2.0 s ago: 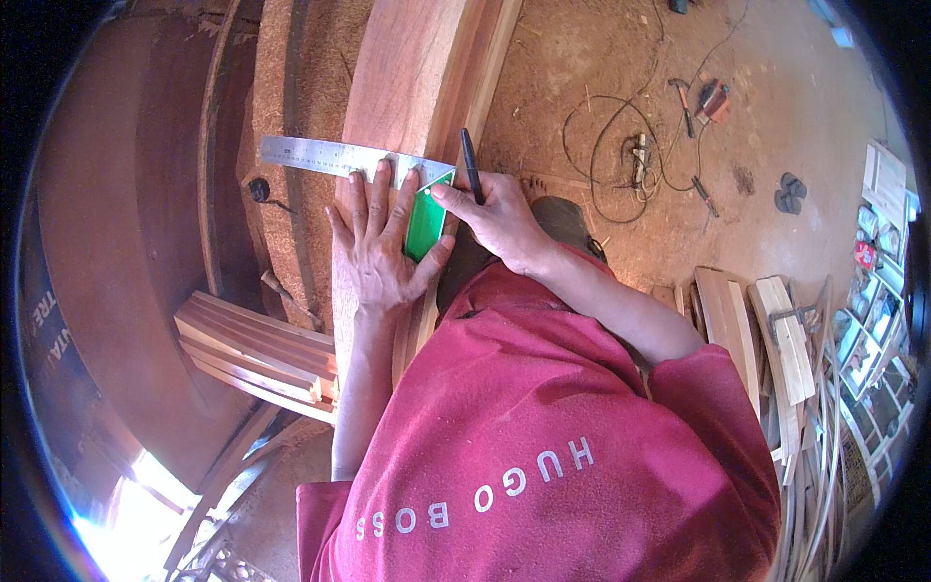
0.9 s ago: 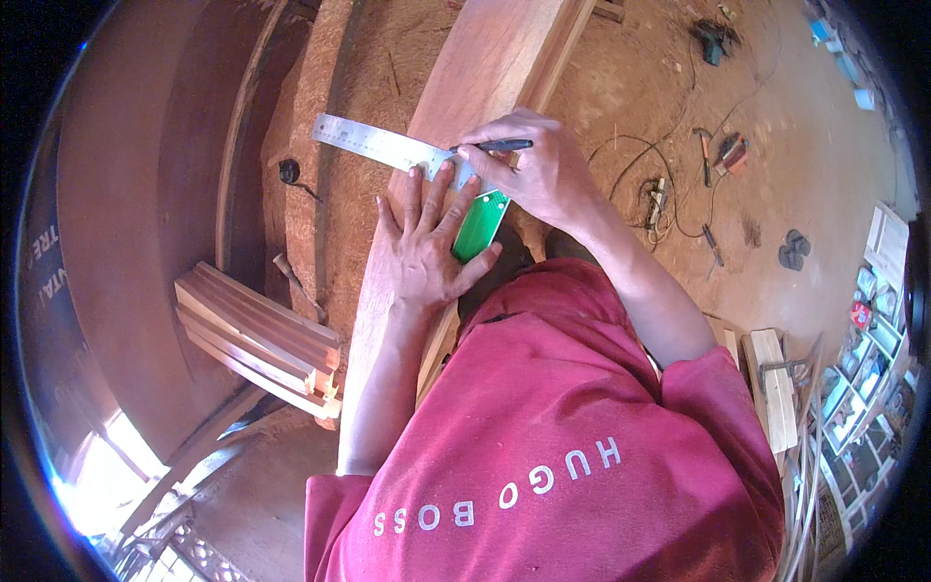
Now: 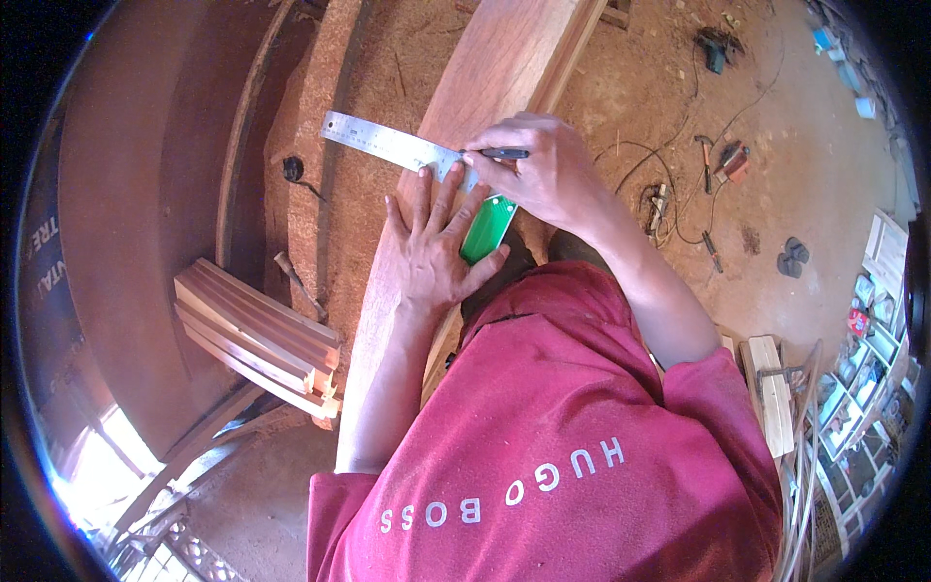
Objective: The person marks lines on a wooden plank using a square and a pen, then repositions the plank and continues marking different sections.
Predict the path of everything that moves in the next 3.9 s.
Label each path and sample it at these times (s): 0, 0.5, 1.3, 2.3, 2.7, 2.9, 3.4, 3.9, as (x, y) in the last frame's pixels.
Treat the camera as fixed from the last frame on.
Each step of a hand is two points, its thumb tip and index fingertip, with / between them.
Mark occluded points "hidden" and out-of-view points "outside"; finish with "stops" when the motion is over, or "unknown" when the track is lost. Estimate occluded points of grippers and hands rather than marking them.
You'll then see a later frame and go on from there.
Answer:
dark pen: (496, 153) (629, 191) (642, 184) (628, 173) (511, 142) (501, 142) (526, 147) (530, 151)
right hand: (470, 160)/(473, 151) (606, 188)/(608, 172) (607, 178)/(610, 178) (593, 169)/(594, 168) (485, 153)/(488, 143) (473, 151)/(478, 141) (501, 155)/(509, 147) (505, 159)/(513, 150)

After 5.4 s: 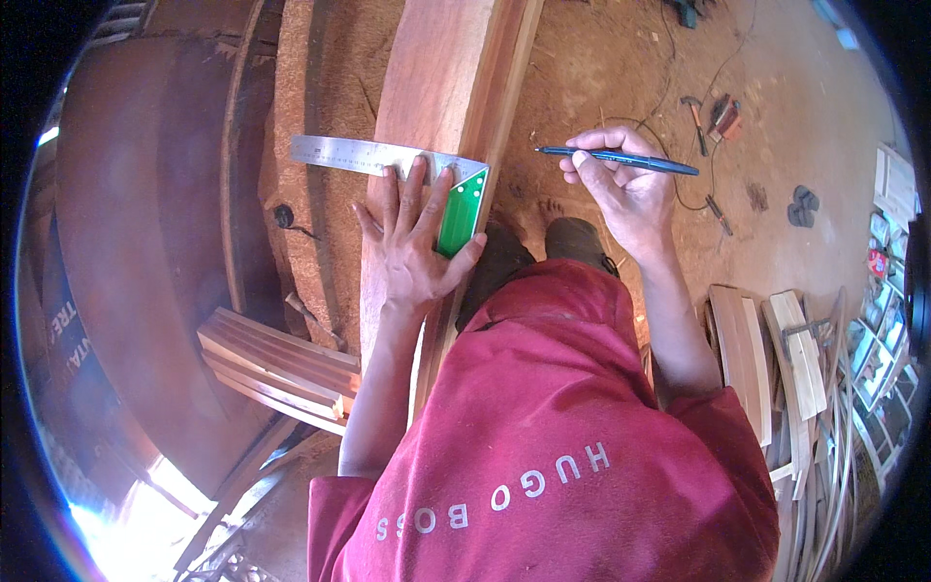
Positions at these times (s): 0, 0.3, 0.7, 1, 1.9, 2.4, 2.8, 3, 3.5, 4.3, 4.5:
dark pen: (617, 157) (614, 152) (611, 147) (609, 144) (489, 138) (474, 139) (459, 134) (473, 145) (461, 143) (596, 138) (598, 137)

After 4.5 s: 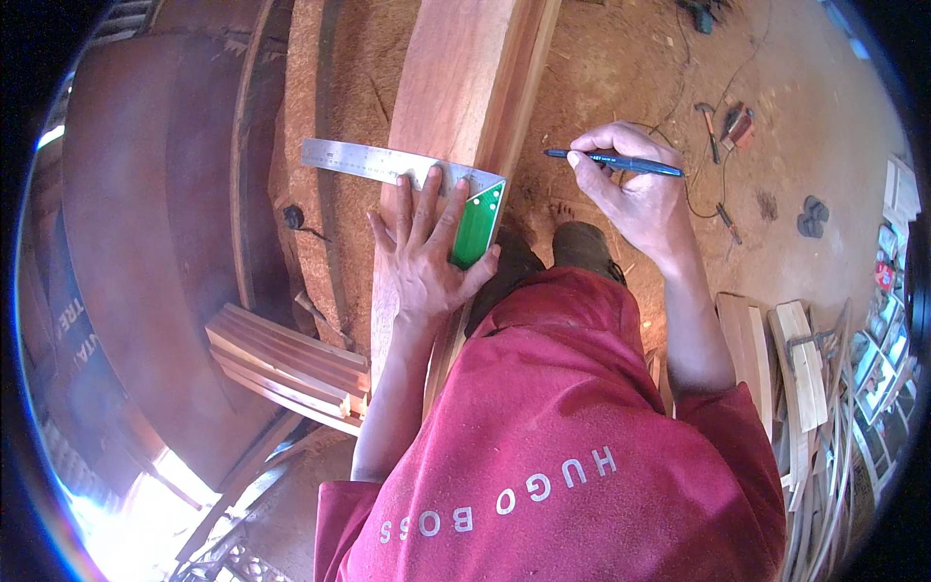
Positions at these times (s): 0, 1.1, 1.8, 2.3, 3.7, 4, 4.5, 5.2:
steel try square with green handle: (420, 167) hidden (418, 163) (419, 160) (422, 161) (428, 192) (311, 353) (406, 482)
dark pen: (614, 162) (531, 147) (479, 143) (466, 139) (511, 149) (646, 175) (609, 195) (405, 354)
right hand: (576, 160)/(580, 148) (494, 154)/(500, 146) (449, 154)/(451, 145) (444, 149)/(449, 142) (480, 162)/(485, 151) (610, 178)/(618, 181) (588, 195)/(577, 211) (406, 375)/(405, 365)

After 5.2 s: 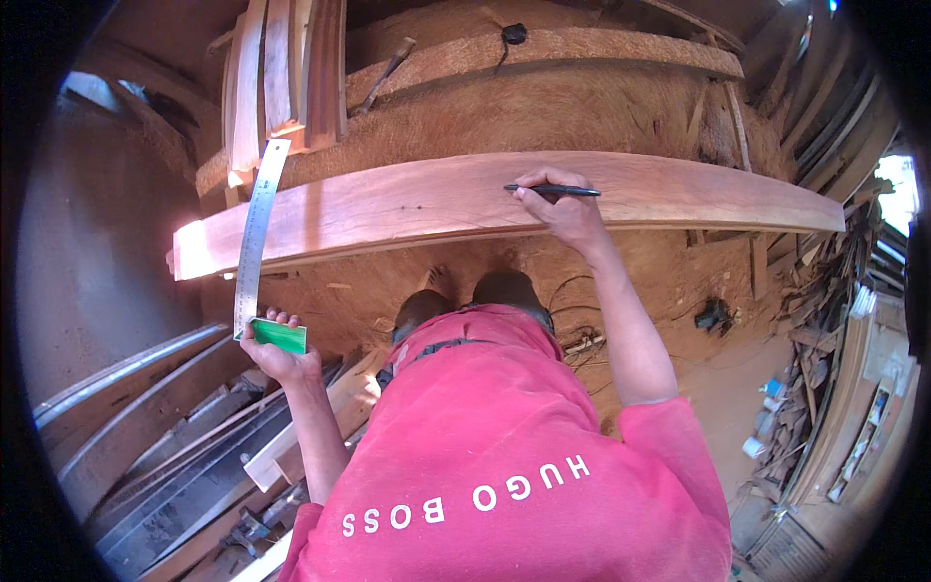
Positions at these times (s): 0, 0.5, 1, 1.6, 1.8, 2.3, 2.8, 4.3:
steel try square with green handle: (252, 258) (264, 267) (267, 257) (258, 227) (242, 197) (240, 237) (243, 235) (241, 245)
dark pen: (554, 191) (630, 161) (557, 100) (282, 124) (230, 247) (200, 170) (194, 194) (217, 217)
left hand: (245, 324)/(259, 312) (264, 332)/(281, 316) (283, 301)/(290, 295) (272, 248)/(275, 263) (272, 248)/(270, 265) (250, 254)/(253, 266) (253, 257)/(261, 263) (250, 258)/(253, 268)
right hand: (519, 195)/(520, 191) (596, 156)/(596, 160) (519, 103)/(521, 91) (277, 148)/(277, 151) (231, 257)/(231, 244) (206, 186)/(204, 186) (190, 194)/(204, 209) (227, 242)/(226, 236)

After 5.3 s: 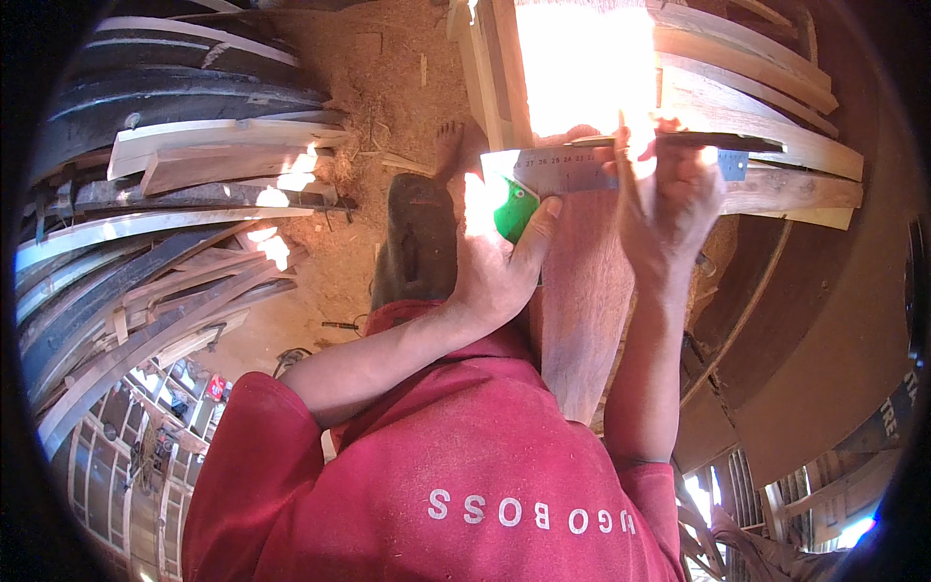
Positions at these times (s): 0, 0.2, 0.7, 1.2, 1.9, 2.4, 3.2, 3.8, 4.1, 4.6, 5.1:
steel try square with green handle: (585, 167) (588, 167) (586, 168) (588, 168) (586, 157) (587, 157) (583, 157) (580, 158) (589, 158) (589, 98) (582, 47)
dark pen: (671, 140) (689, 134) (675, 131) (715, 139) (717, 143) (700, 141) (678, 132) (665, 118) (711, 136) (748, 163) (751, 109)
left hand: (548, 206)/(519, 172) (552, 204)/(524, 173) (554, 208)/(528, 178) (554, 203)/(527, 181) (555, 198)/(540, 179) (553, 196)/(531, 167) (550, 198)/(529, 169) (550, 192)/(530, 166) (556, 196)/(528, 176) (544, 149)/(519, 121) (543, 98)/(514, 65)
right hand: (617, 136)/(629, 121) (617, 139)/(642, 106) (609, 147)/(628, 110) (661, 117)/(667, 120) (662, 119)/(668, 129) (631, 127)/(649, 127) (603, 137)/(625, 126) (600, 144)/(616, 95) (649, 128)/(662, 113) (704, 130)/(710, 140) (720, 80)/(722, 87)

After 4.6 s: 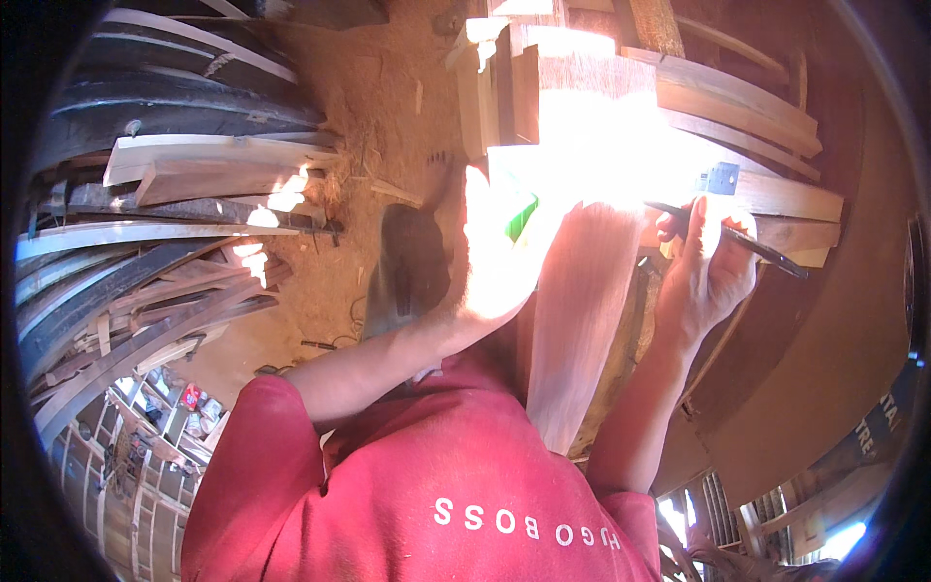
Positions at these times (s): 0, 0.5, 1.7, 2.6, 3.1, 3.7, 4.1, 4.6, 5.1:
steel try square with green handle: (591, 172) (590, 124) (580, 126) (590, 124) (567, 116) (667, 128) (558, 369) (487, 443) (446, 499)
dark pen: (727, 236) (736, 197) (672, 84) (709, 96) (650, 88) (529, 72) (626, 350) (493, 471) hidden
left hand: (545, 217)/(524, 190) (550, 172)/(526, 136) (562, 157)/(492, 132) (547, 169)/(523, 142) (551, 162)/(523, 134) (545, 156)/(515, 129) (514, 369)/(506, 319) unknown
right hand: (690, 204)/(695, 213) (713, 169)/(713, 174) (618, 65)/(631, 70) (657, 80)/(668, 72) (576, 103)/(583, 77) (526, 111)/(533, 61) (602, 360)/(620, 319) (461, 482)/(472, 470) (432, 495)/(428, 493)

